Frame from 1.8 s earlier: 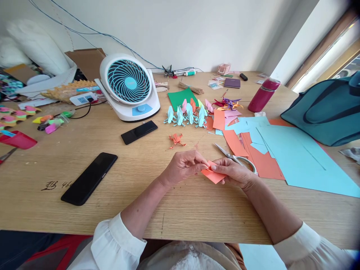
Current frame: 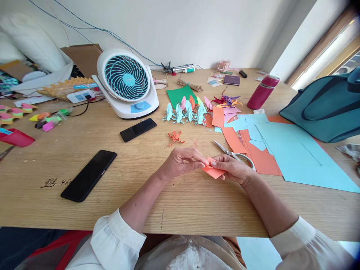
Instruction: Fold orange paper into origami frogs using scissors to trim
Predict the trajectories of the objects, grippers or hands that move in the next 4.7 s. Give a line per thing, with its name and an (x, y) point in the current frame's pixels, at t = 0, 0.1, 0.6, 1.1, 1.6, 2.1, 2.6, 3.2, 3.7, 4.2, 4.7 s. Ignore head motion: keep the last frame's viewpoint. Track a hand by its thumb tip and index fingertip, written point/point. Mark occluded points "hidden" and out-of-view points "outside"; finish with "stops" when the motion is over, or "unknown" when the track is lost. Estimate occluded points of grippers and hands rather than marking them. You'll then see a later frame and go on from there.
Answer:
folded orange paper piece: (214, 170) (213, 170) (208, 150) (201, 152) (199, 153) (198, 154) (198, 155) (199, 155) stops
left hand: (207, 167)/(207, 166) (207, 165)/(206, 164) (210, 159)/(202, 149) (200, 154)/(203, 152) (198, 156)/(203, 152) (199, 157)/(201, 155) stops
right hand: (211, 163)/(210, 172) (211, 162)/(211, 171) (209, 152)/(206, 150) (206, 155)/(207, 152) (211, 161)/(209, 154) (211, 163)/(206, 154) (211, 161)/(208, 154) (212, 160)/(210, 157) stops

